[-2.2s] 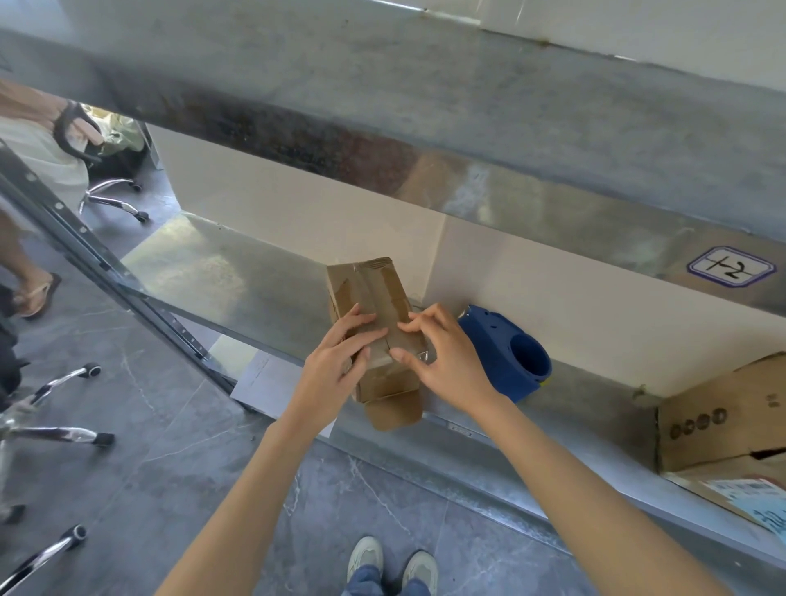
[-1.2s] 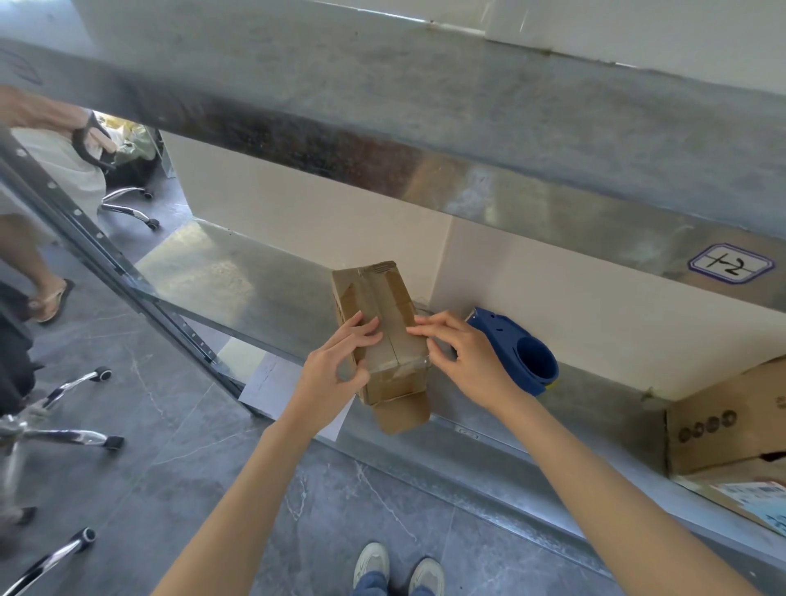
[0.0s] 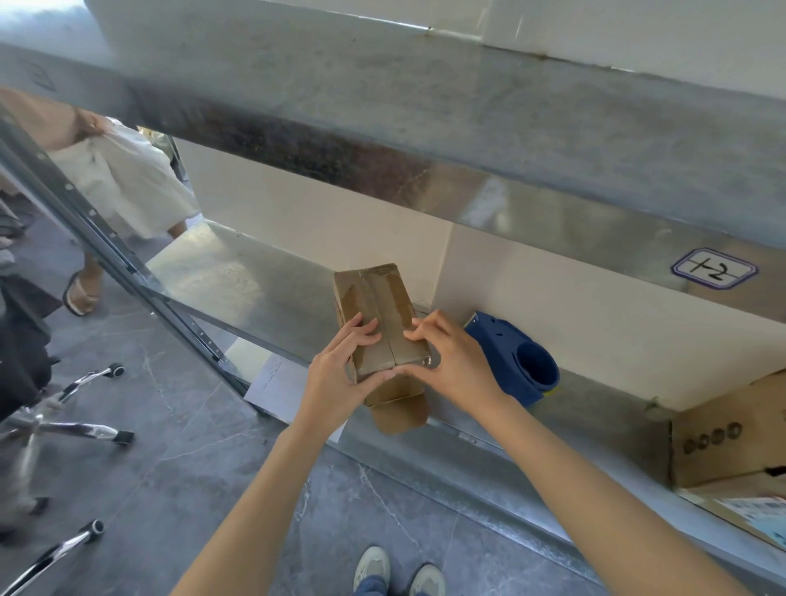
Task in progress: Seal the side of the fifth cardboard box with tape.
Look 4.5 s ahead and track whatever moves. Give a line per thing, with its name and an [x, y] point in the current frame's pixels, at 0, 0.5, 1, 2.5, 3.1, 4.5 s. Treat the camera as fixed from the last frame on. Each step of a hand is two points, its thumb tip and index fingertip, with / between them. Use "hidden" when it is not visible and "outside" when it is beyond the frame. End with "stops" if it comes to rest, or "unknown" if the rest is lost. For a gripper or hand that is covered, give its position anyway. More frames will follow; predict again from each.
small brown cardboard box: [383, 334] [384, 337] [379, 336] [332, 318] [304, 325] [391, 332]
blue tape dispenser: [515, 358] [515, 358] [515, 358] [515, 358] [515, 358] [489, 363]
left hand: [395, 370]/[379, 338] [379, 380]/[380, 332] [337, 349]/[346, 286] [291, 357]/[297, 281] [288, 374]/[272, 320] [381, 380]/[360, 336]
right hand: [396, 368]/[409, 337] [411, 365]/[408, 332] [417, 364]/[411, 329] [377, 347]/[400, 286] [328, 333]/[363, 285] [481, 356]/[481, 316]

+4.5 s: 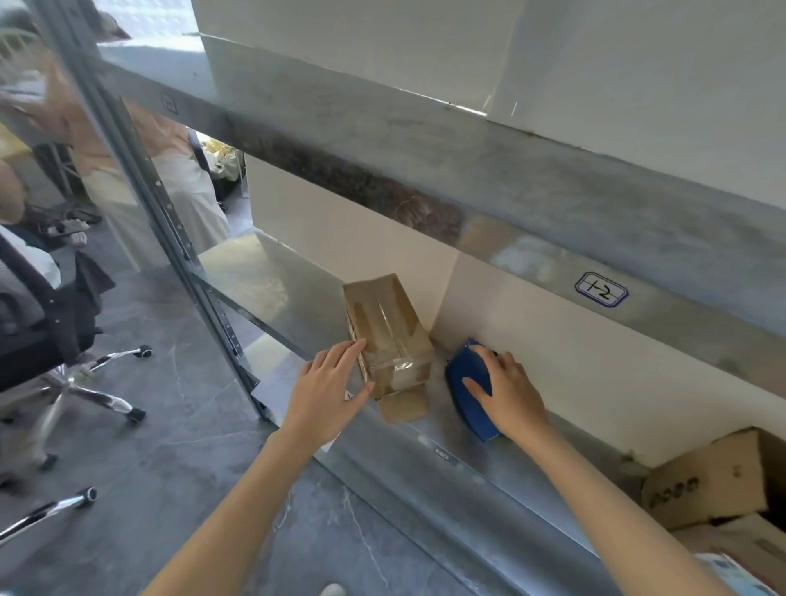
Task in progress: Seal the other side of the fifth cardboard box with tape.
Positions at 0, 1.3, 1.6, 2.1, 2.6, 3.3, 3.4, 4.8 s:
blue tape dispenser: [476, 391] [505, 374] [496, 367] [451, 376] [459, 390] [458, 392] [458, 391] [470, 385]
left hand: [371, 377]/[360, 337] [374, 350]/[380, 327] [410, 342]/[419, 318] [382, 355]/[398, 345] [359, 362]/[357, 365] [360, 359]/[378, 344] [361, 359]/[376, 345] [381, 364]/[374, 344]
right hand: [465, 377]/[471, 342] [488, 384]/[494, 333] [480, 396]/[478, 336] [440, 406]/[426, 347] [448, 415]/[432, 356] [445, 406]/[431, 350] [445, 405]/[431, 349] [456, 398]/[437, 346]

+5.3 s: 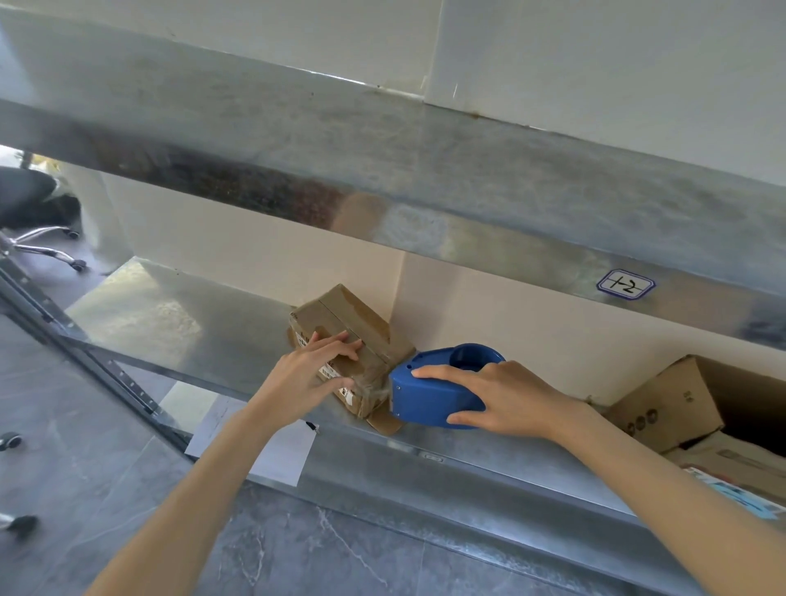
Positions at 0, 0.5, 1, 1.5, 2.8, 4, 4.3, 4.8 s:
small brown cardboard box: [352, 351] [351, 350] [346, 358] [334, 363] stops
blue tape dispenser: [446, 386] [447, 382] [428, 398] [407, 407] [436, 369] [461, 365] stops
left hand: [355, 377]/[356, 359] [358, 396]/[375, 347] [353, 412]/[367, 375] [325, 416]/[348, 377] [344, 413]/[346, 381] [349, 401]/[347, 367] [345, 404]/[343, 371] [327, 397]/[340, 372]
right hand: [446, 407]/[417, 362] [444, 400]/[415, 355] [421, 416]/[389, 365] [401, 421]/[366, 374] [411, 391]/[392, 344] [377, 400]/[366, 346] [369, 396]/[356, 362] [356, 386]/[355, 371]

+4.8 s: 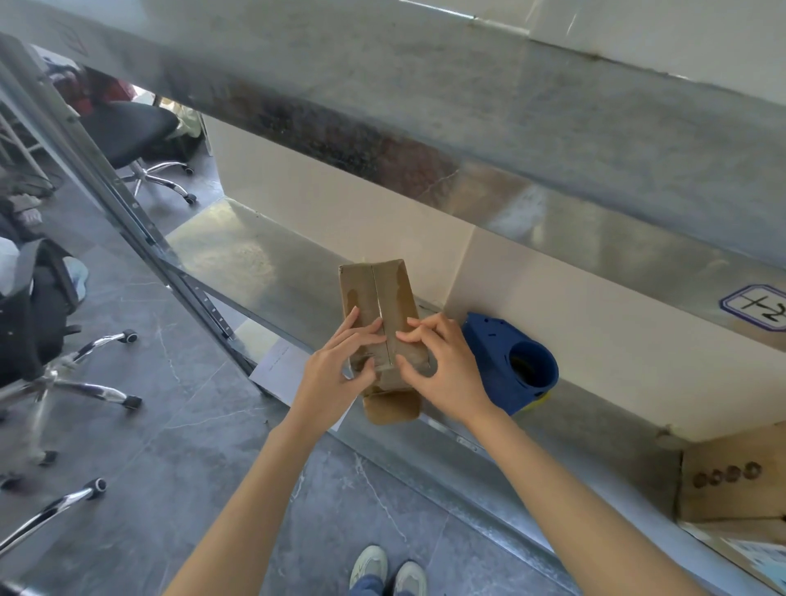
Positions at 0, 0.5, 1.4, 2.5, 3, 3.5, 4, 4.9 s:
small brown cardboard box: [383, 331] [383, 329] [383, 331] [385, 331] [384, 332] [384, 333] [372, 320] [361, 311]
left hand: [368, 361]/[384, 339] [358, 359]/[379, 343] [354, 358]/[376, 343] [372, 378]/[377, 338] [388, 369]/[376, 341] [388, 371]/[376, 341] [346, 338]/[347, 274] [343, 323]/[335, 278]
right hand: [397, 356]/[399, 341] [415, 347]/[402, 335] [420, 344]/[401, 335] [422, 373]/[405, 333] [397, 369]/[404, 337] [392, 373]/[401, 336] [413, 350]/[402, 305] [369, 333]/[424, 294]

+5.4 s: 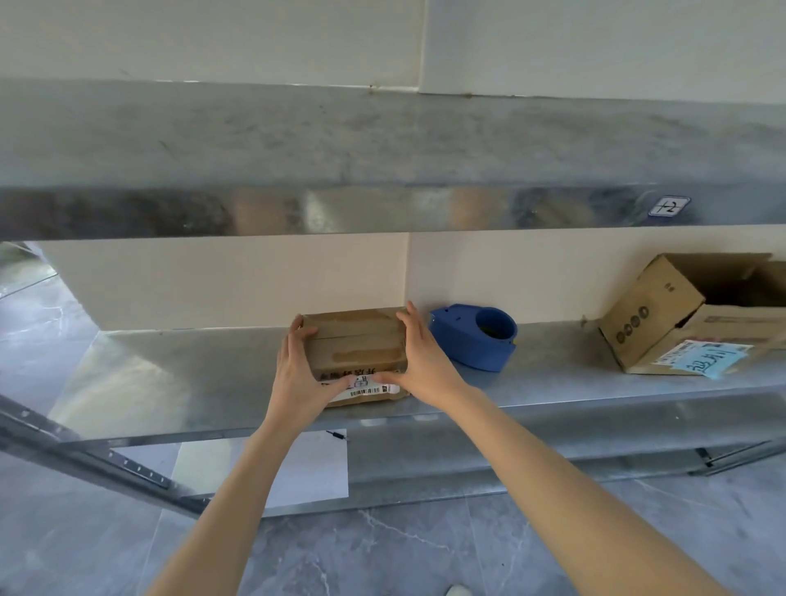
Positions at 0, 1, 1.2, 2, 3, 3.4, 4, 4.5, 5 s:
left hand: [355, 376]/[315, 325] [360, 378]/[309, 320] [361, 377]/[311, 319] [355, 377]/[319, 322] [335, 377]/[309, 314] [335, 377]/[314, 311] [333, 385]/[317, 316] [321, 393]/[304, 346] [316, 392]/[297, 349]
right hand: [371, 376]/[399, 309] [371, 369]/[408, 309] [371, 367]/[408, 310] [372, 368]/[388, 318] [384, 374]/[393, 309] [383, 376]/[389, 312] [388, 379]/[388, 315] [398, 376]/[410, 331] [407, 372]/[417, 333]

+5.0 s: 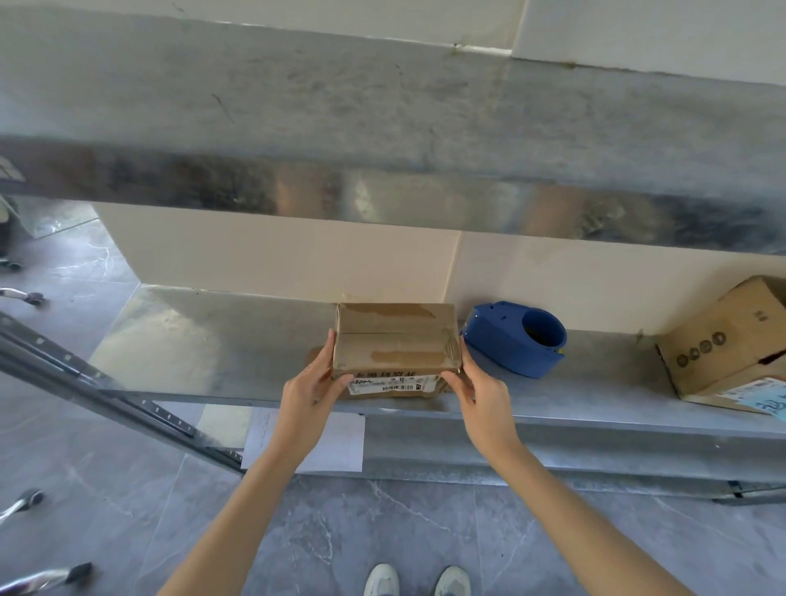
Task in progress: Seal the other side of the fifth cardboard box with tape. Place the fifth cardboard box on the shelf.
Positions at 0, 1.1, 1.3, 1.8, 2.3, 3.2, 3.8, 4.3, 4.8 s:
small brown cardboard box: [395, 349] [378, 338] [376, 345] [377, 350] [380, 359] [373, 342] [383, 341] [574, 304] [711, 345]
left hand: [347, 378]/[332, 331] [332, 388]/[313, 343] [335, 384]/[314, 343] [333, 386]/[306, 352] [354, 422]/[323, 366] [348, 365]/[314, 322] [346, 359]/[317, 316] [525, 315]/[501, 260] [665, 360]/[638, 313]
right hand: [444, 370]/[459, 330] [424, 380]/[437, 343] [413, 390]/[437, 335] [428, 356]/[437, 334] [433, 337]/[439, 333] [408, 347]/[433, 296] [418, 347]/[447, 297] [619, 320]/[675, 255] [748, 360]/outside

